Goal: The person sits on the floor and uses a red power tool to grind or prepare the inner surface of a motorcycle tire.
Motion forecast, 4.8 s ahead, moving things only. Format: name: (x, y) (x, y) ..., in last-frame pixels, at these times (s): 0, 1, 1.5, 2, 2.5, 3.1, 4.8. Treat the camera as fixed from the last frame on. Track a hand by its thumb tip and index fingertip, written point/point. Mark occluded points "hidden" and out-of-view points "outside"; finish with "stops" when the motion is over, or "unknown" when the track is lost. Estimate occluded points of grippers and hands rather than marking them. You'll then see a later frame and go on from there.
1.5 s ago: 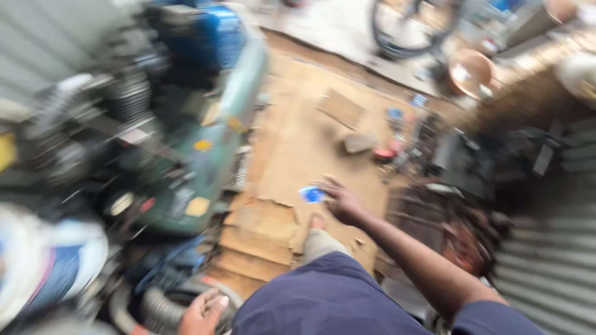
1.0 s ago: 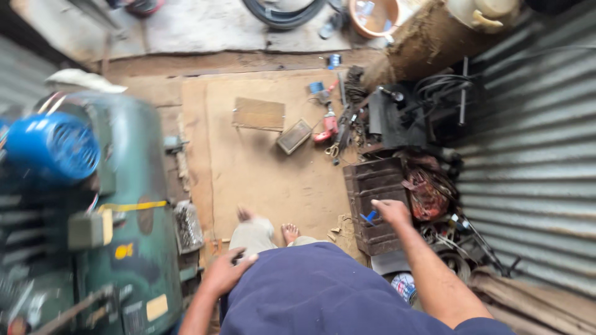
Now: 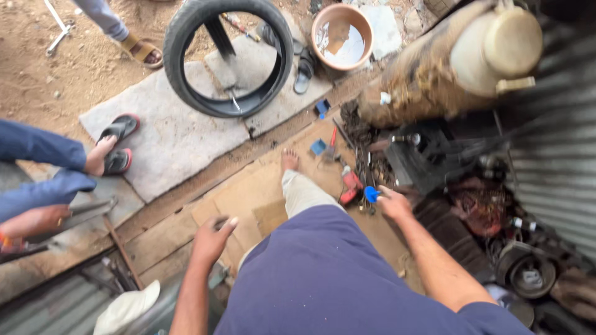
blue T-handle tool: (372, 195) (397, 167) (422, 166) (418, 162) stops
black motorcycle tire: (228, 56) (228, 56) (228, 56) (228, 56) (228, 56) (228, 56) (231, 84)
small silver wrench: (235, 101) (235, 101) (235, 101) (235, 101) (235, 101) hidden (245, 121)
left hand: (235, 227)/(225, 224) (235, 137)/(228, 140) (256, 132)/(249, 128) (263, 108)/(256, 99) (242, 177)/(227, 181) (261, 182)/(250, 182) (219, 121)/(202, 121)
right hand: (379, 201)/(382, 188) (395, 171)/(404, 169) (421, 175)/(427, 172) (377, 157)/(376, 162) (341, 186)/(355, 192) (318, 197)/(327, 199) unknown

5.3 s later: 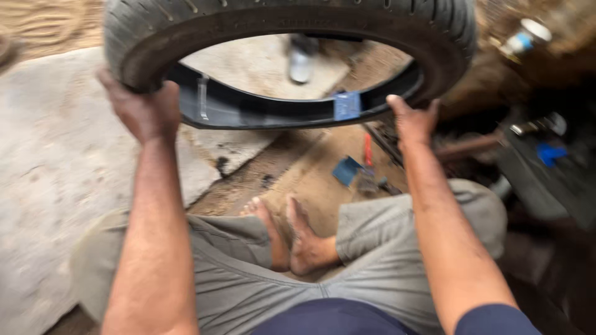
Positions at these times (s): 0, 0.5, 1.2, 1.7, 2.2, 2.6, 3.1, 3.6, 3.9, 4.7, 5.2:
black motorcycle tire: (289, 56) (325, 68) (222, 75) (320, 97) (266, 78) (285, 129) (278, 99) (260, 89) (260, 97) (326, 117) (310, 116)
blue tire spreader clip: (346, 106) (379, 115) (341, 31) (209, 29) (181, 130) hidden hidden hidden hidden hidden hidden
small silver wrench: (203, 98) (237, 107) (238, 142) (305, 152) (314, 130) hidden hidden hidden hidden hidden hidden
left hand: (163, 89)/(116, 68) (210, 101)/(170, 75) (183, 134)/(98, 88) (219, 99)/(191, 111) (219, 123)/(192, 145) (226, 120)/(209, 126) (219, 117)/(203, 120) (205, 121)/(192, 124) (202, 121)/(193, 119) (181, 118)/(161, 119) (177, 122)/(154, 117)
right hand: (390, 97)/(427, 82) (424, 107)/(458, 98) (388, 4)/outside (324, 37)/(349, 25) (356, 137)/(364, 20) (365, 163)/(379, 50) (365, 147)/(370, 19) (327, 151)/(328, 18) (308, 151)/(334, 59) (256, 123)/(257, 103) (280, 114)/(279, 85)

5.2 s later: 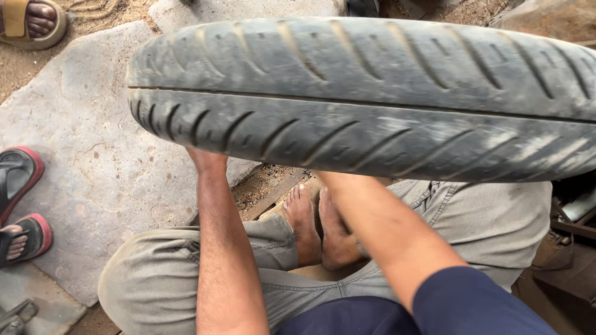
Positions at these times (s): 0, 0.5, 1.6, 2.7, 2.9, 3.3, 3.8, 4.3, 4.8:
black motorcycle tire: (363, 100) (364, 98) (364, 72) (449, 139) (456, 166) (461, 161) (433, 154) (422, 183) (400, 198)
red power drill: hidden hidden (478, 228) outside outside (503, 254) (419, 169) (378, 129) (384, 126)
blue tire spreader clip: hidden (356, 173) (519, 182) hidden hidden hidden hidden hidden hidden
small silver wrench: hidden hidden (352, 101) (371, 127) (368, 132) (376, 133) hidden hidden hidden
left hand: (223, 113)/(201, 106) (234, 106)/(212, 112) (225, 100)/(208, 114) (284, 88)/(261, 84) (304, 96)/(266, 89) (291, 115)/(259, 109) (276, 121)/(247, 126) (316, 156)/(294, 143) (288, 133)/(276, 130)
right hand: (335, 116)/(337, 78) (353, 163)/(359, 121) (513, 221)/(531, 227) outside outside (516, 318)/(539, 283) (412, 139)/(437, 127) (384, 150)/(408, 137) (390, 144)/(414, 132)

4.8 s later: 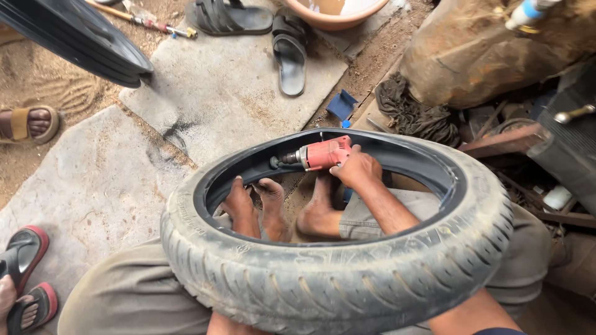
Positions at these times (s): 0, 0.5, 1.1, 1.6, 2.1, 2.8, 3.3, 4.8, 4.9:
black motorcycle tire: (337, 223) (340, 215) (346, 212) stops
red power drill: (323, 154) (322, 153) (311, 156) (311, 151) (309, 153) (317, 150) (314, 152) (308, 153) (306, 153)
left hand: (239, 177)/(232, 176) (240, 178)/(230, 177) (289, 151)/(301, 158) (293, 151)/(301, 155) (293, 153)/(302, 157) (300, 151)/(312, 154) (297, 152)/(311, 158) (289, 153)/(303, 160) (289, 154)/(304, 165)
right hand: (332, 171)/(355, 155) (335, 171)/(354, 154) (324, 175)/(343, 159) (324, 169)/(337, 149) (323, 169)/(336, 140) (331, 168)/(343, 145) (328, 169)/(340, 142) (324, 169)/(336, 143) (319, 171)/(334, 143)

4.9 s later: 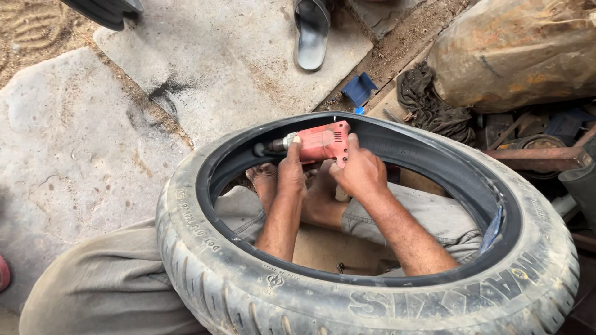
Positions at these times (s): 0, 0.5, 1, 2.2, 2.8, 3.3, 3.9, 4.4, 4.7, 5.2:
red power drill: (319, 142) (319, 142) (331, 143) (317, 144) (327, 145) (332, 144) (332, 144) (332, 144) (326, 142) (317, 142)
left hand: (298, 140)/(311, 153) (297, 140)/(310, 148) (310, 141)/(322, 147) (296, 143)/(307, 150) (307, 142)/(319, 149) (310, 140)/(322, 147) (311, 139)/(322, 146) (310, 137)/(323, 145) (305, 136)/(316, 145) (297, 135)/(307, 147)
right hand: (335, 166)/(354, 136) (336, 168)/(355, 138) (346, 167)/(366, 141) (332, 170)/(352, 141) (341, 169)/(363, 139) (343, 168)/(365, 143) (342, 169)/(368, 141) (342, 167)/(365, 141) (338, 167)/(361, 140) (329, 169)/(354, 141)

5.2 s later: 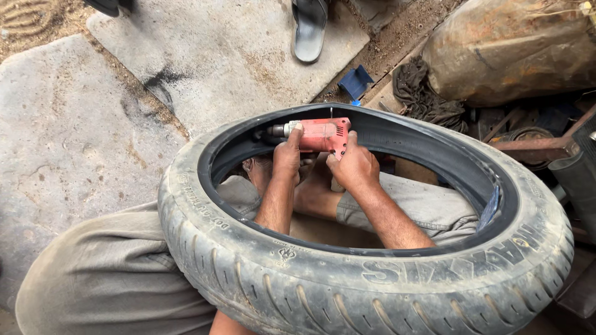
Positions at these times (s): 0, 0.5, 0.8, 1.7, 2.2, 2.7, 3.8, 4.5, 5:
red power drill: (319, 134) (318, 136) (322, 135) (324, 135) (316, 133) (317, 137) (331, 138) (318, 136) (321, 137)
left hand: (298, 127)/(308, 140) (299, 127)/(306, 141) (303, 125)/(310, 140) (305, 125)/(313, 138) (297, 128)/(306, 139) (296, 132)/(307, 144) (310, 133)/(320, 142) (298, 132)/(309, 140) (301, 134)/(311, 147)
right hand: (330, 160)/(355, 133) (327, 160)/(351, 137) (332, 160)/(355, 139) (336, 157)/(360, 133) (330, 157)/(351, 135) (332, 160)/(352, 136) (343, 158)/(366, 131) (335, 159)/(356, 130) (336, 162)/(357, 132)

